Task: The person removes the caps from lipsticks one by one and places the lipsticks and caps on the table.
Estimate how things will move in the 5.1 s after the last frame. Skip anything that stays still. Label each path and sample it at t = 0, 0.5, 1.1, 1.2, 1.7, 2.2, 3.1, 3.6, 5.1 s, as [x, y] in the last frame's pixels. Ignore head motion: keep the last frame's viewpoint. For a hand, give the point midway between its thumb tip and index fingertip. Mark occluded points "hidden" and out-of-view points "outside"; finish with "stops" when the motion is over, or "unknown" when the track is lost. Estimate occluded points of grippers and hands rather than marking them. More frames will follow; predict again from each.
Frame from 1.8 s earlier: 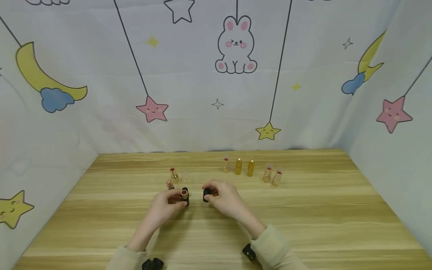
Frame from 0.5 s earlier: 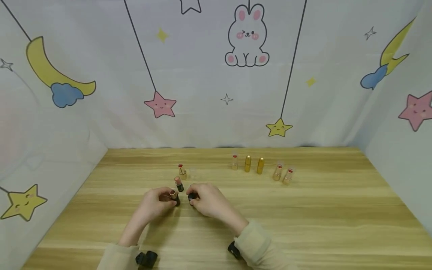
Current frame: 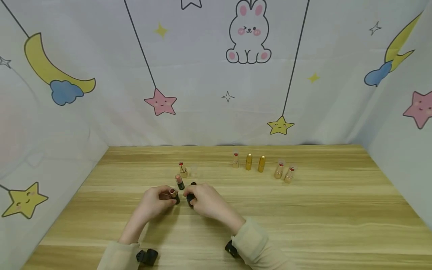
left hand: [173, 196] [174, 196] [174, 197] [174, 196] [174, 196] [173, 192] [172, 187] [171, 184] [221, 160]
right hand: [185, 197] [185, 198] [184, 199] [184, 199] [183, 198] [184, 195] [189, 184] [195, 177] [226, 157]

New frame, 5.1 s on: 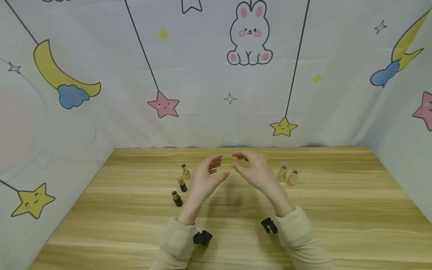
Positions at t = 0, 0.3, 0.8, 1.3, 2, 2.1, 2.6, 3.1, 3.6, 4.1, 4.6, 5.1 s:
red lipstick in pale gold tube: [238, 163] [238, 163] [238, 163] [239, 163] [238, 163] [238, 163] [238, 164] [238, 164] [238, 163] [235, 163] [233, 165] [229, 167]
left hand: [222, 162] [227, 159] [231, 160] [234, 160] [235, 163] [235, 163] [235, 164] [235, 164] [235, 164] [232, 165] [231, 167] [226, 169]
right hand: [227, 159] [232, 153] stops

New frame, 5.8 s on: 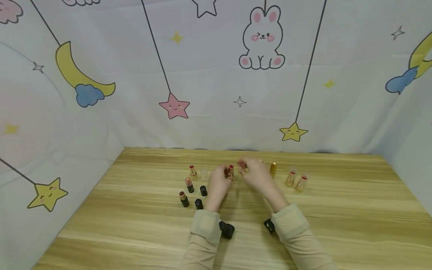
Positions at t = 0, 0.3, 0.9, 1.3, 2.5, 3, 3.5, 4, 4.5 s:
left hand: [227, 175] [226, 176] [224, 176] [224, 176] [225, 170] [226, 161] [245, 154] [255, 163] [255, 163]
right hand: [233, 166] [232, 168] [233, 170] [233, 171] [232, 165] [245, 154] [253, 152] [255, 156] [254, 159]

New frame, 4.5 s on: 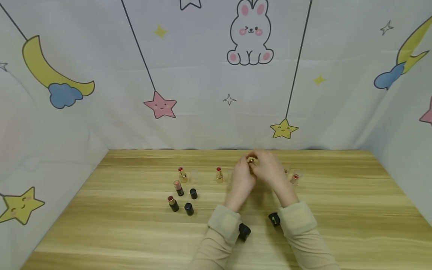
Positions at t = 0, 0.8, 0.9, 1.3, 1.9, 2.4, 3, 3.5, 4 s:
gold lipstick body: [251, 170] [250, 171] [250, 171] [250, 170] [250, 167] [249, 168] [245, 179] [241, 181] [228, 183]
gold bullet-shaped cap: [251, 162] [250, 164] [251, 164] [251, 164] [252, 159] [252, 161] [248, 171] [247, 172] [244, 175]
left hand: [246, 163] [247, 168] [247, 168] [247, 169] [249, 166] [247, 168] [241, 178] [237, 182] [226, 184]
right hand: [245, 159] [246, 162] [245, 161] [246, 161] [247, 156] [246, 157] [242, 166] [241, 167] [237, 171]

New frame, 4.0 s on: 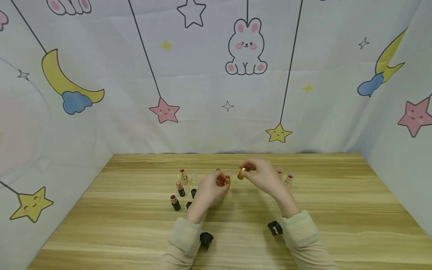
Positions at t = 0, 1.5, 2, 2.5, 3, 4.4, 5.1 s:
gold lipstick body: [227, 182] [219, 187] stops
gold bullet-shaped cap: [242, 173] [232, 190] stops
left hand: [225, 183] [216, 188] [216, 189] [217, 184] [218, 179] [255, 167] [256, 168]
right hand: [235, 170] [227, 188] [227, 189] [224, 186] [234, 170] [261, 158] [257, 161]

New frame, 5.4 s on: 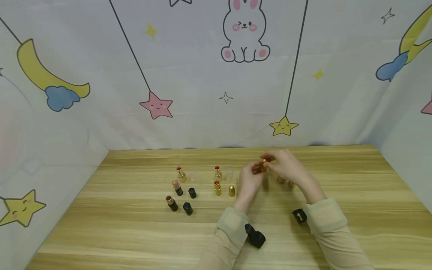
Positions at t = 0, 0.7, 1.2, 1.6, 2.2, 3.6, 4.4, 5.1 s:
gold lipstick body: [263, 170] [265, 169] [267, 168] [268, 168] [270, 171] [261, 193] [233, 199] [219, 202]
gold bullet-shaped cap: [264, 163] [265, 163] [267, 161] [270, 160] [271, 160] [276, 171] [249, 197] [233, 205]
left hand: [260, 167] [262, 169] [263, 168] [264, 169] [265, 171] [256, 197] [231, 202] [215, 204]
right hand: [258, 160] [259, 160] [261, 158] [262, 156] [264, 155] [268, 168] [242, 196] [226, 204]

